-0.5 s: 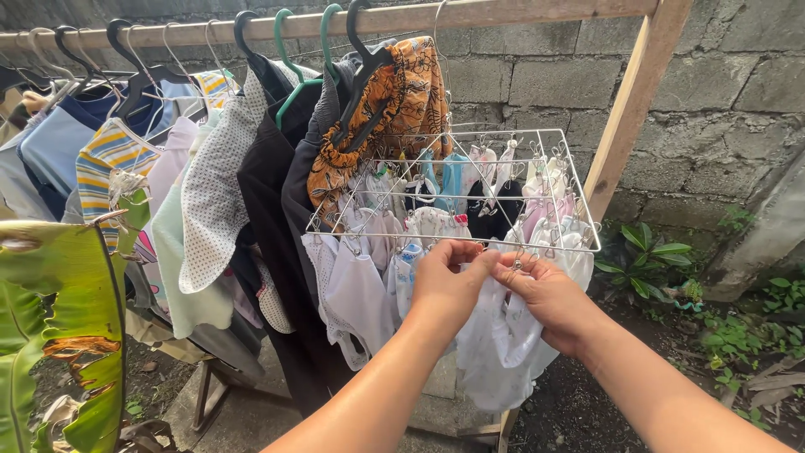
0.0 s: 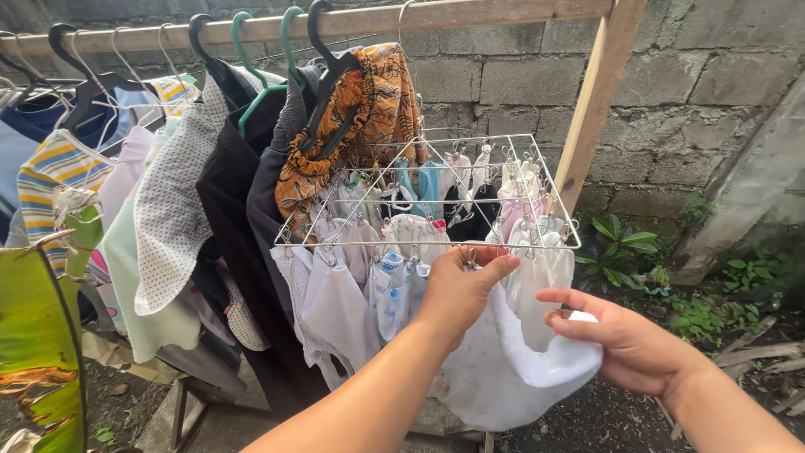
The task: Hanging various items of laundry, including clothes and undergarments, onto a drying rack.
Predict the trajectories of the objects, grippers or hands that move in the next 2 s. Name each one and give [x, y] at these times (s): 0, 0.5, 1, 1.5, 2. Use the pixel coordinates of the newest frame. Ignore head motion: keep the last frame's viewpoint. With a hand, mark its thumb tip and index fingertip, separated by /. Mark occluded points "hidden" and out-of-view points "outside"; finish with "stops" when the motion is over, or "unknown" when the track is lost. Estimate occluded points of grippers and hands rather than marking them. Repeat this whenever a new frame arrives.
small white patterned garment: [516, 365] [543, 357] [508, 356] [506, 347] [496, 340]
right hand: [559, 319]/[538, 299] [614, 351]/[604, 342] [532, 298]/[530, 299] [520, 284]/[517, 282] [527, 263]/[514, 267]

